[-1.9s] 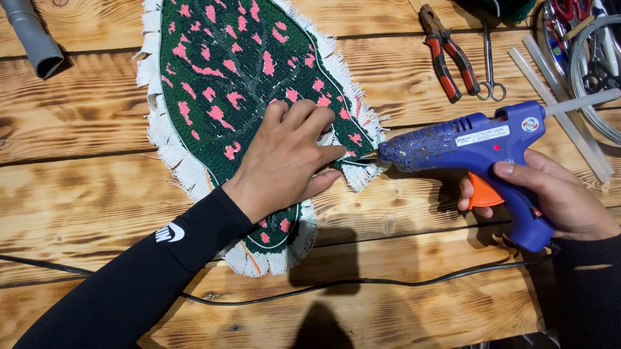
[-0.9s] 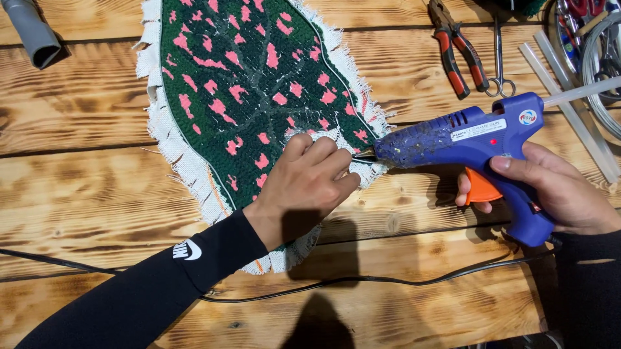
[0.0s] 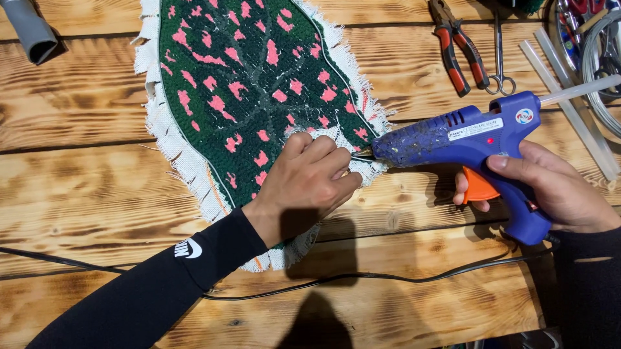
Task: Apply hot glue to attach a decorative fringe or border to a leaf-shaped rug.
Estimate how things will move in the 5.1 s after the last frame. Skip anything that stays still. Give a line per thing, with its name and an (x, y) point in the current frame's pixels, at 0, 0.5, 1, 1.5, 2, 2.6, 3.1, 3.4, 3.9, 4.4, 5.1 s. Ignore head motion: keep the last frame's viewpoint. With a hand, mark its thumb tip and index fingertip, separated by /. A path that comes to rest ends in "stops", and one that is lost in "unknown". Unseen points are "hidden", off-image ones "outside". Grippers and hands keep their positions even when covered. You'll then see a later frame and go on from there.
blue hot glue gun: (479, 141) (480, 143) (483, 148) (487, 142) (483, 134) (483, 127) (486, 126) (488, 125) (493, 125) (493, 124) (489, 118)
right hand: (494, 162)/(467, 158) (492, 166)/(468, 164) (494, 174)/(471, 167) (501, 161)/(477, 160) (497, 153)/(472, 155) (495, 141)/(473, 146) (499, 144)/(480, 151) (503, 145)/(482, 150) (506, 143)/(484, 149) (508, 140)/(480, 142) (504, 134)/(472, 139)

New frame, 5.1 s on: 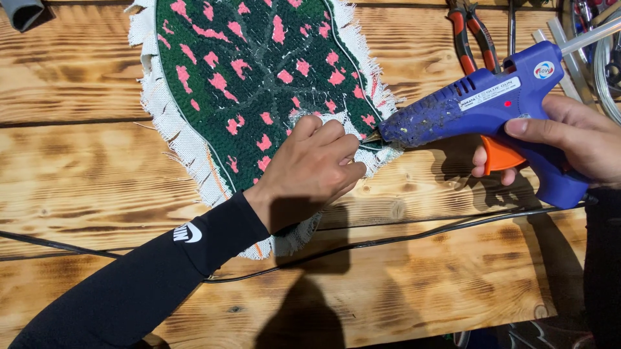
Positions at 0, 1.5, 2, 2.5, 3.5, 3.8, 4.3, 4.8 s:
blue hot glue gun: (497, 107) (503, 108) (505, 113) (525, 117) (513, 123) stops
left hand: (354, 177)/(343, 178) (355, 173)/(348, 177) (355, 171)/(352, 172) (354, 167)/(361, 163) (364, 123)/(358, 123) (363, 122)/(357, 121) (362, 148)/(368, 142) (365, 146)/(359, 145)
right hand: (512, 123)/(477, 128) (520, 125)/(484, 124) (521, 132)/(486, 131) (538, 136)/(505, 127) (542, 140)/(495, 139) (544, 140)/(498, 141) stops

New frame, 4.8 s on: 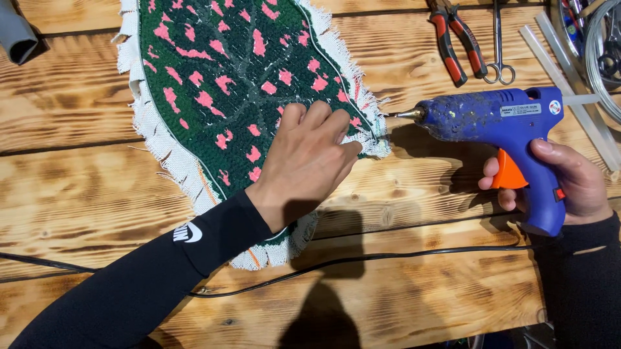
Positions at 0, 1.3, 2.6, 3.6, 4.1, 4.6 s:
blue hot glue gun: (510, 125) (512, 125) (515, 123) (504, 124) (497, 121) (499, 118)
left hand: (355, 156)/(350, 155) (351, 166)/(355, 132) (350, 171)/(360, 120) (343, 153)/(349, 99) (346, 164)/(349, 151) (351, 173)/(350, 147)
right hand: (543, 143)/(496, 144) (544, 143)/(500, 145) (546, 141)/(502, 146) (534, 138)/(489, 140) (528, 135)/(487, 138) (531, 133)/(488, 136)

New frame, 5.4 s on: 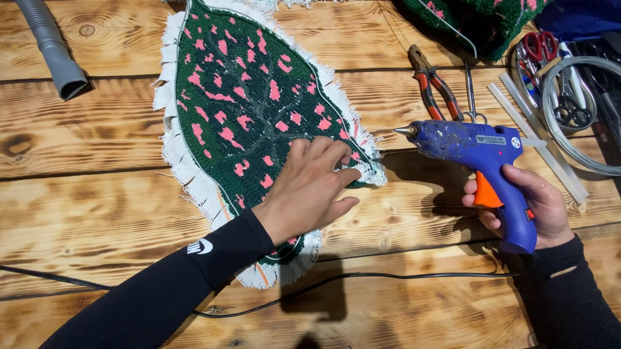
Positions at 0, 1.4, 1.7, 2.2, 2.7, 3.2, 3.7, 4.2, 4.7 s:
blue hot glue gun: (481, 153) (477, 155) (498, 141) (533, 136) (494, 141) (479, 139) (477, 132) (476, 133) (471, 128)
green and pink leaf-shaped rug with white fringe: (259, 121) (273, 124) (273, 123) (276, 144) (285, 207) (272, 209) (272, 202) (275, 196) (278, 198)
left hand: (355, 205)/(356, 178) (261, 157)/(267, 86) (264, 158)/(265, 85) (291, 181)/(255, 120) (315, 264)/(248, 226) (345, 116)/(336, 114) (364, 100)/(354, 105) (363, 101)/(349, 105) (367, 99)/(346, 111)
right hand: (511, 166)/(473, 165) (506, 166)/(468, 169) (534, 158)/(486, 156) (579, 157)/(517, 151) (524, 154)/(476, 147) (508, 151)/(464, 147) (505, 145)/(464, 142) (502, 145)/(461, 142) (484, 140)/(449, 139)

